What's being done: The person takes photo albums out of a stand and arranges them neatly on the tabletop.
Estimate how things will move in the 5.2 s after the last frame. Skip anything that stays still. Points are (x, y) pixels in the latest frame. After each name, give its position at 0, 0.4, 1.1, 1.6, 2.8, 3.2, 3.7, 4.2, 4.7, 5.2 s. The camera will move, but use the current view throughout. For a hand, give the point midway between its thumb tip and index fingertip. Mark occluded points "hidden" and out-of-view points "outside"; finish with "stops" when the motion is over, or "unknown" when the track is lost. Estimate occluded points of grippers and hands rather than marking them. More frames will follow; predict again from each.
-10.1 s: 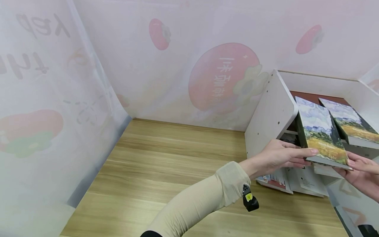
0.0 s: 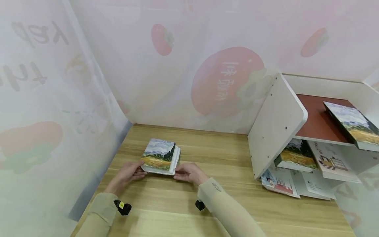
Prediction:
left hand: (140, 164) (139, 164) (137, 161) (137, 161) (135, 161) (134, 162) (129, 161) (130, 159) (140, 162) (154, 169)
right hand: (170, 168) (170, 167) (168, 165) (168, 166) (169, 166) (170, 164) (171, 162) (173, 166) (180, 169) (185, 172)

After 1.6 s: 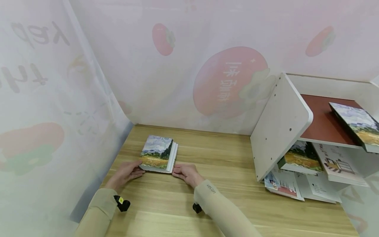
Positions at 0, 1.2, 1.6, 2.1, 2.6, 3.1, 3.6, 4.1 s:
left hand: (138, 162) (136, 162) (135, 163) (130, 162) (131, 160) (141, 164) (154, 170) (164, 175)
right hand: (169, 167) (170, 167) (171, 165) (173, 164) (174, 168) (181, 171) (186, 173) (191, 174)

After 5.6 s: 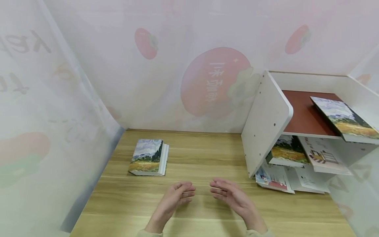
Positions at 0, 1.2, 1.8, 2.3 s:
left hand: (186, 183) (211, 179) (231, 174) unknown
right hand: (210, 181) (251, 185) (283, 178) unknown

